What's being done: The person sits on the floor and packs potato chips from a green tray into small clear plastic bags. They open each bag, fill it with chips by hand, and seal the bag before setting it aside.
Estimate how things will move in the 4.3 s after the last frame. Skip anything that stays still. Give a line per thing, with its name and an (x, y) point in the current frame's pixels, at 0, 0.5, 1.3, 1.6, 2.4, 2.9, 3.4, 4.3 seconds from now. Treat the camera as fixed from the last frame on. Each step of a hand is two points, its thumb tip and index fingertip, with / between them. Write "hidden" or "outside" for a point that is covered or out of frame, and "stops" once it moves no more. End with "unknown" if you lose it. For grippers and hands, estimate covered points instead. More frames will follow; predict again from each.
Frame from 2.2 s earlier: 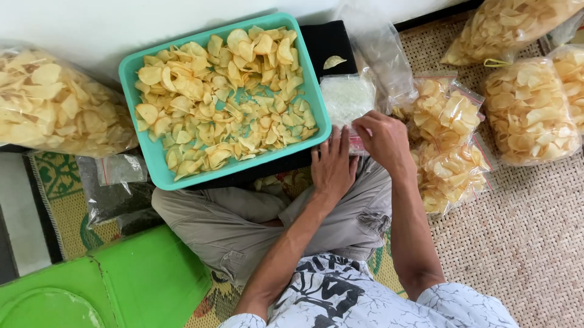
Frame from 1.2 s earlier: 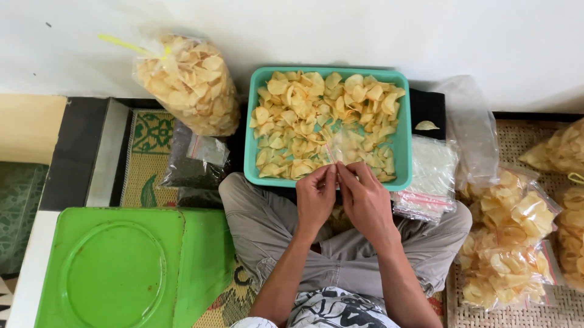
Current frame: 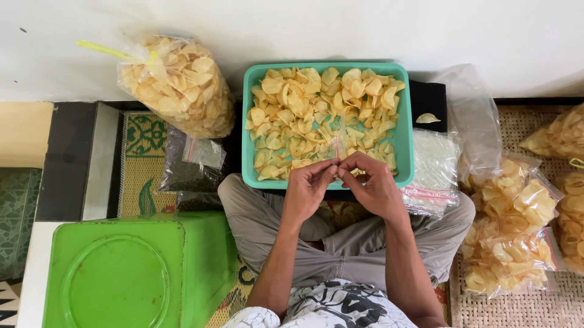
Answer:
small clear zip bag: (341, 148) (342, 149) (345, 149) (345, 149) (346, 147) (340, 157) (335, 170) (336, 170)
left hand: (333, 168)/(340, 158) (333, 172)/(340, 161) (332, 169)/(340, 168) (332, 169)/(340, 168) (339, 170)/(341, 158) (339, 172)/(344, 171) (345, 174)/(347, 180) (347, 172)/(349, 184)
right hand: (339, 170)/(336, 174) (341, 168)/(339, 175) (342, 167)/(338, 172) (341, 170)/(345, 166) (342, 168)/(353, 162) (345, 171)/(343, 163) (345, 185)/(343, 177) (350, 178)/(345, 177)

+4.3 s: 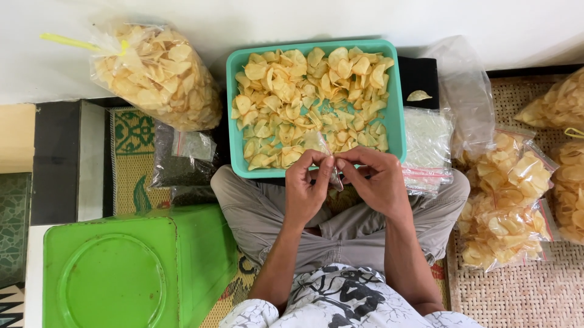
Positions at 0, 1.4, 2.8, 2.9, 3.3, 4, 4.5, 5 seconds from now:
small clear zip bag: (324, 155) (337, 147) (335, 160) (335, 160) (333, 158) (327, 158) (320, 155) (324, 160)
left hand: (335, 156)/(338, 169) (318, 160)/(317, 174) (324, 166)/(324, 159) (326, 166)/(329, 158) (318, 161)/(318, 155) (313, 164)/(309, 150) (304, 154)/(313, 154) (312, 171)/(320, 155)
right hand: (339, 163)/(334, 162) (353, 150)/(356, 160) (351, 151)/(345, 149) (346, 151)/(339, 149) (345, 154)/(345, 151) (346, 153)/(342, 146) (341, 147)/(339, 149) (339, 157)/(337, 159)

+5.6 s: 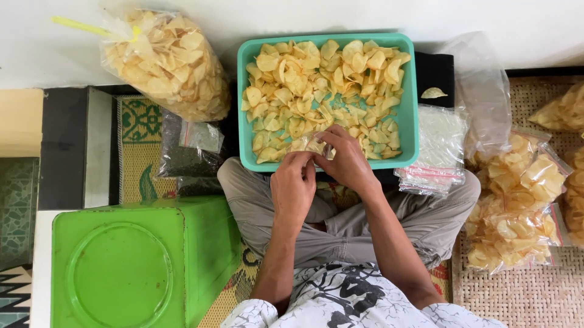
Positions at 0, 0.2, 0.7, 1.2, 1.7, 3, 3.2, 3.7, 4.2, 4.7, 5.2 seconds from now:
small clear zip bag: (312, 146) (296, 150) (283, 151) (293, 143) (294, 145) (302, 143) (303, 143) (299, 145) stops
left hand: (309, 160)/(316, 158) (288, 161)/(293, 155) (284, 161)/(281, 149) (298, 158)/(291, 139) (299, 160)/(296, 140) (306, 161)/(300, 138) (304, 162)/(301, 139) (299, 164)/(296, 140) stops
right hand: (310, 156)/(315, 144) (304, 154)/(301, 149) (306, 130)/(304, 123) (336, 137)/(334, 138) (337, 137)/(337, 134) (326, 145)/(333, 139) (327, 146)/(332, 139) (329, 150)/(333, 144) (329, 151)/(323, 144) (317, 136)/(307, 129) (322, 145)/(319, 138)

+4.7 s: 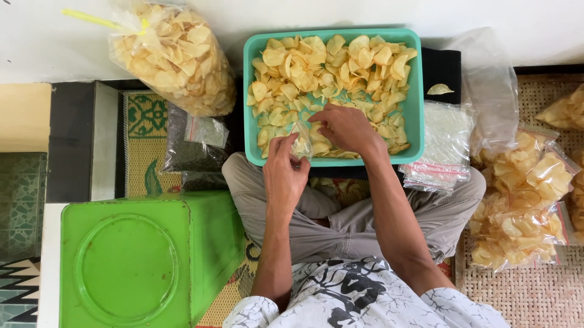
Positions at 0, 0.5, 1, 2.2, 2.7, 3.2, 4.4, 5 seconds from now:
small clear zip bag: (300, 141) (301, 141) (307, 140) (333, 144) (331, 140) (333, 141) (308, 145) (322, 144)
large potato chip: hidden (325, 140) (328, 127) (336, 141) (331, 137) (334, 137) hidden hidden
left hand: (301, 161)/(298, 136) (301, 160)/(298, 136) (306, 160)/(304, 136) (331, 155)/(329, 131) (325, 146)/(325, 129) (324, 141)/(328, 136) (293, 139)/(294, 134) (308, 139)/(310, 134)
right hand: (322, 131)/(312, 124) (327, 140)/(323, 133) (327, 131)/(334, 124) (331, 150)/(327, 137) (341, 142)/(338, 139) (339, 140)/(336, 139) (348, 154)/(349, 154) (347, 139)/(349, 135)

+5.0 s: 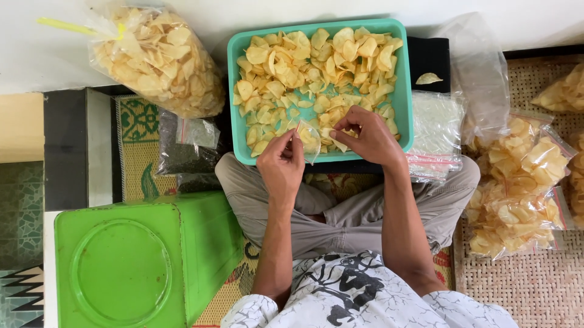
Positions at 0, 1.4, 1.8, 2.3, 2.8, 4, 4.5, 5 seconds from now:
small clear zip bag: (308, 140) (309, 137) (293, 141) (294, 139) (311, 139) stops
potato chip: (332, 138) (312, 135) hidden hidden hidden hidden hidden hidden
left hand: (293, 135)/(295, 130) (293, 136)/(295, 129) (278, 135)/(279, 130) (278, 134)/(279, 130) (296, 134)/(297, 130) stops
right hand: (334, 134)/(336, 130) (316, 132)/(311, 131) (321, 150)/(314, 143) (320, 139)/(319, 138) (331, 133)/(339, 134) (327, 104)/(331, 94) (347, 123)/(353, 116) (339, 143)/(336, 129)

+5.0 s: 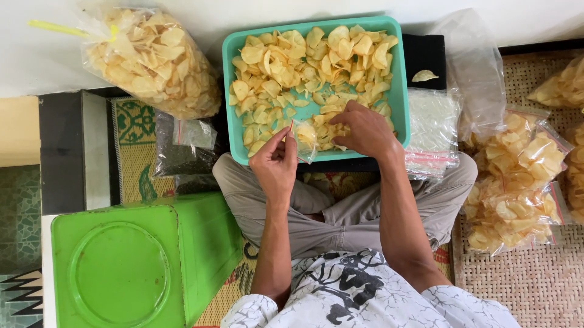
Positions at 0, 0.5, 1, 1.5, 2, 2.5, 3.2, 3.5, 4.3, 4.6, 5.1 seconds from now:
small clear zip bag: (305, 140) (308, 142) (313, 141) (311, 141) (313, 141) (312, 140) (325, 138) (327, 138) (325, 127) (330, 128) (317, 130)
potato chip: hidden hidden hidden hidden hidden (336, 125) (326, 135) (328, 138) hidden hidden hidden
left hand: (289, 136)/(290, 128) (293, 137)/(293, 130) (303, 136)/(299, 132) (300, 137)/(299, 133) (302, 136)/(300, 133) (301, 137)/(300, 133) (312, 138)/(313, 129) (315, 137)/(314, 125) (328, 140)/(333, 129) (324, 138)/(330, 129) (305, 130)/(307, 122)
right hand: (335, 142)/(333, 128) (334, 142)/(337, 132) (338, 140)/(339, 131) (335, 136)/(336, 119) (333, 140)/(338, 125) (334, 132)/(342, 117) (326, 146)/(324, 136) (324, 147)/(320, 136) (335, 146)/(336, 142) (336, 134)/(334, 141) (353, 123)/(351, 113)

